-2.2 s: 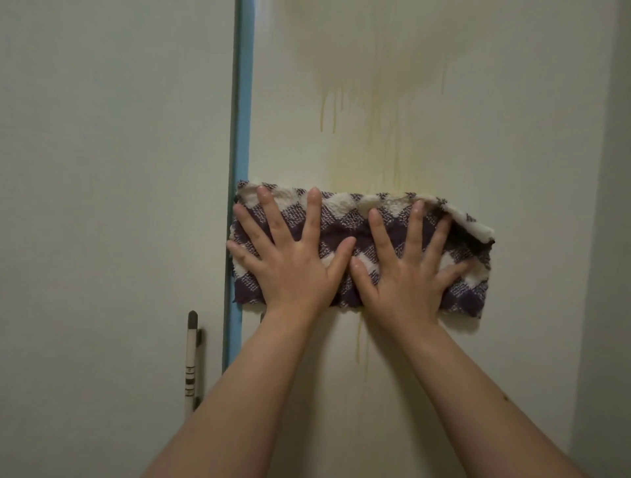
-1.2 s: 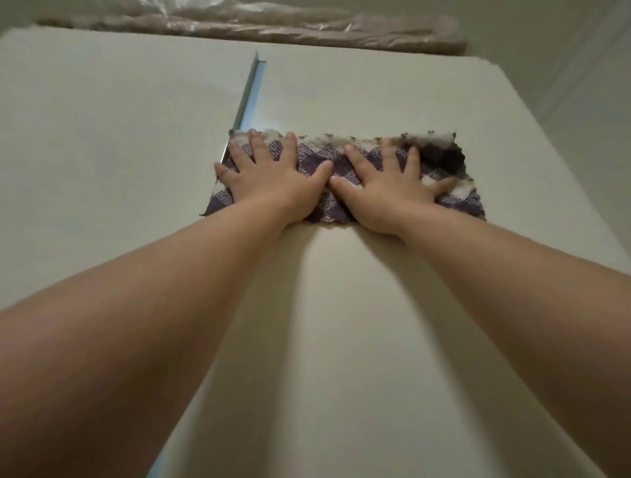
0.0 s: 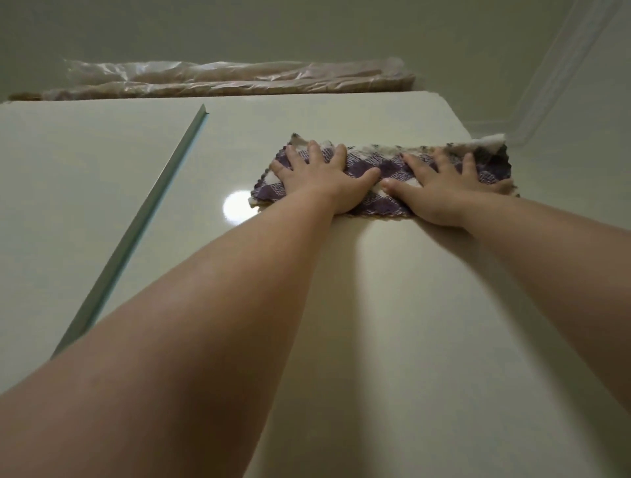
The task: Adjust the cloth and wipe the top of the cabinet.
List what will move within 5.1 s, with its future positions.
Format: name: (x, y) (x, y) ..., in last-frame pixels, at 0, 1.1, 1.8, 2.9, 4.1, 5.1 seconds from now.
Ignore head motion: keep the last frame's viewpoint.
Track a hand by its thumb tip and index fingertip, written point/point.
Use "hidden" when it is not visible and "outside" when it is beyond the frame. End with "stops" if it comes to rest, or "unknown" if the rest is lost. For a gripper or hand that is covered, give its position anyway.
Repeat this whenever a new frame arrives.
purple and white checkered cloth: (385, 180) (340, 168) (419, 210) (331, 354) (376, 246) outside
left hand: (378, 168)/(341, 142) (334, 158)/(303, 137) (417, 201)/(373, 167) (318, 338)/(264, 264) (378, 235)/(317, 193) outside/(379, 416)
right hand: (383, 179)/(407, 153) (342, 167)/(361, 140) (439, 214)/(455, 178) (353, 373)/(380, 293) (403, 255)/(408, 204) outside

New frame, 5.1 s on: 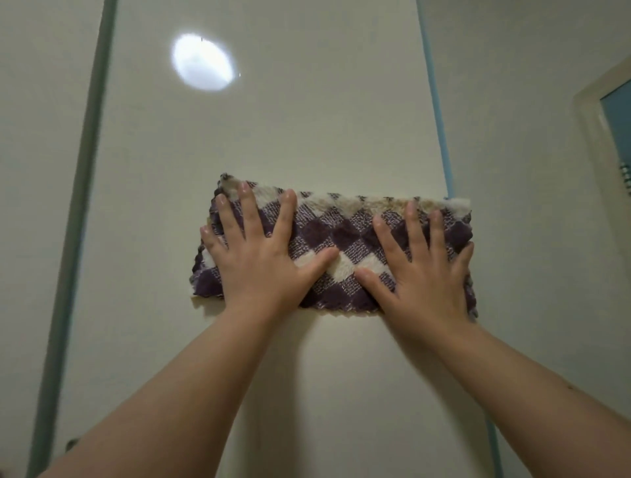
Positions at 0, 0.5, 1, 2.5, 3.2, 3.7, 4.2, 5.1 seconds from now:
purple and white checkered cloth: (339, 252) (328, 377) (325, 259) (245, 470) outside outside outside outside
left hand: (337, 245)/(289, 184) (319, 377)/(264, 312) (320, 239)/(260, 196) (226, 427)/(141, 393) outside outside/(205, 444) outside/(294, 426) outside
right hand: (358, 267)/(379, 214) (351, 393)/(369, 329) (339, 271)/(360, 214) (256, 437)/(288, 375) outside outside/(330, 432) outside/(427, 437) outside

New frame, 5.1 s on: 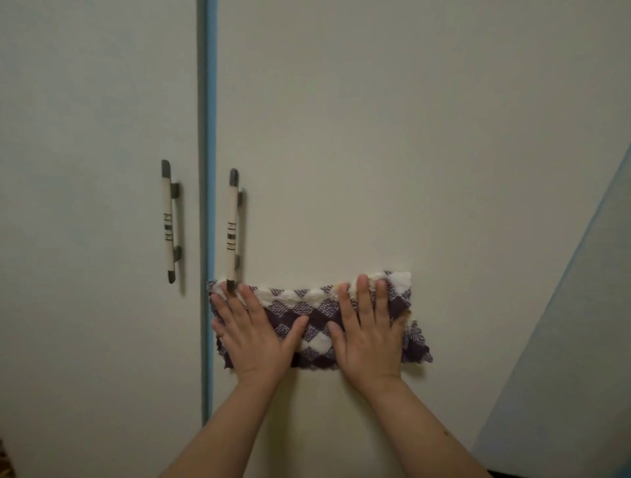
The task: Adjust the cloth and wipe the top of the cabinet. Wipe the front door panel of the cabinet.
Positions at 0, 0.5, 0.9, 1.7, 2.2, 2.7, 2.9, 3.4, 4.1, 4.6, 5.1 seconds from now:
purple and white checkered cloth: (318, 324) (326, 321) (418, 330) (365, 310) (251, 337) (234, 364) (243, 367) (295, 370) (444, 458) (330, 428) (240, 415)
left hand: (299, 307)/(236, 278) (320, 316)/(276, 268) (415, 326)/(377, 270) (322, 336)/(311, 281) (212, 347)/(196, 302) (213, 369)/(184, 325) (212, 399)/(189, 347) (241, 413)/(220, 357) (219, 386)/(208, 356) (204, 406)/(202, 374) (216, 466)/(213, 407)
right hand: (334, 311)/(349, 270) (355, 310)/(380, 273) (450, 330)/(493, 306) (325, 285)/(371, 258) (214, 352)/(206, 308) (204, 377)/(188, 340) (210, 382)/(205, 341) (262, 370)/(274, 335) (416, 434)/(450, 408) (299, 416)/(322, 385) (211, 419)/(193, 392)

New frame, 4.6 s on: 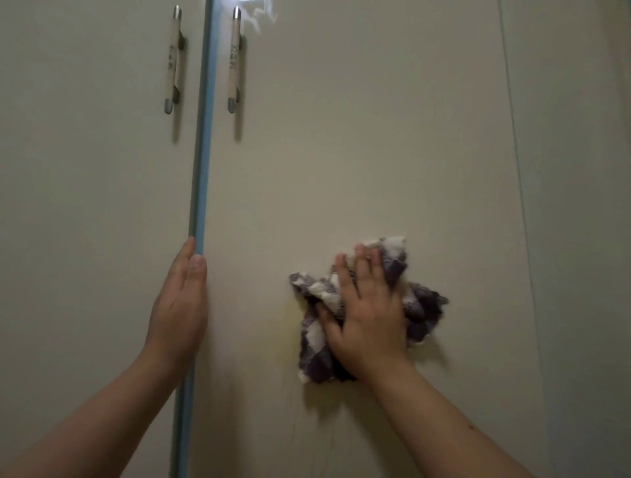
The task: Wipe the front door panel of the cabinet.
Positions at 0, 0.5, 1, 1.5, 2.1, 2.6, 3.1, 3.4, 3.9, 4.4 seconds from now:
purple and white checkered cloth: (364, 309) (238, 331) (447, 229) (502, 347) (229, 394) (301, 443) outside outside outside outside
left hand: (195, 255)/(192, 232) (215, 309)/(207, 261) (243, 269)/(225, 236) (224, 270)/(218, 248) (211, 344)/(199, 305) (272, 435)/(236, 372) (267, 424)/(243, 378) (251, 420)/(235, 378) (191, 475)/(187, 417) outside/(196, 477)
right hand: (321, 300)/(341, 256) (194, 342)/(171, 291) (404, 214)/(417, 181) (459, 319)/(483, 289) (189, 404)/(201, 339) (259, 461)/(253, 401) (468, 451)/(497, 411) outside/(480, 437) outside/(207, 457) outside

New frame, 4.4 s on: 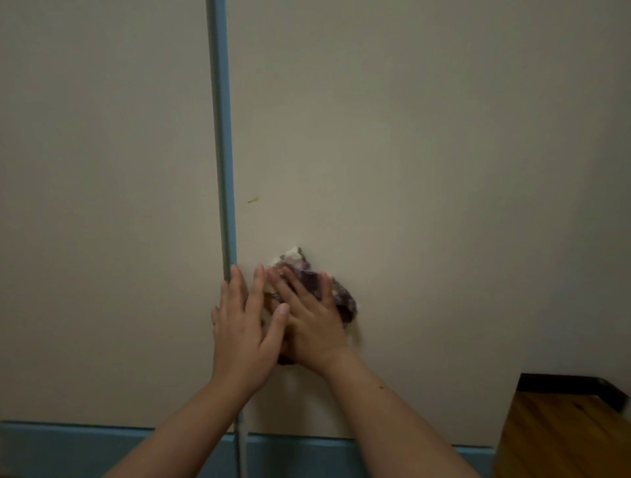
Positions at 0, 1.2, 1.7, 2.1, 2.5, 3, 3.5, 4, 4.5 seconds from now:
purple and white checkered cloth: (302, 304) (370, 176) (259, 255) (284, 324) (281, 267) (285, 386) (293, 398) (333, 393) (341, 367)
left hand: (289, 306)/(247, 262) (275, 291)/(254, 254) (237, 286)/(217, 252) (254, 303)/(238, 268) (240, 290)/(221, 249) (264, 329)/(254, 290) (275, 338)/(251, 302) (267, 335)/(247, 305) (273, 336)/(251, 308)
right hand: (271, 316)/(262, 279) (327, 181)/(343, 128) (248, 275)/(228, 240) (285, 344)/(258, 320) (267, 293)/(239, 251) (272, 429)/(261, 400) (291, 416)/(279, 404) (332, 401)/(301, 378) (336, 375)/(304, 351)

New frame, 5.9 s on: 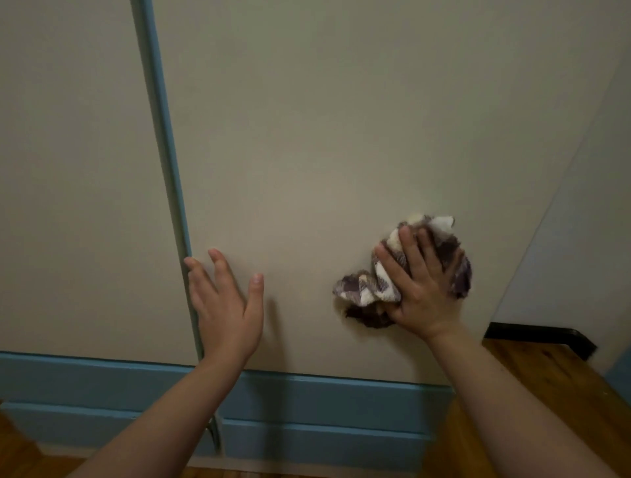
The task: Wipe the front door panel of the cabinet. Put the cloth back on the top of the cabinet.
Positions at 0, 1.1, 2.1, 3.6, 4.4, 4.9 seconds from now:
purple and white checkered cloth: (408, 272) (480, 227) outside hidden hidden hidden
left hand: (257, 273)/(212, 246) (301, 203)/(261, 160) unknown
right hand: (378, 278)/(380, 241) (432, 195)/(534, 177) outside unknown

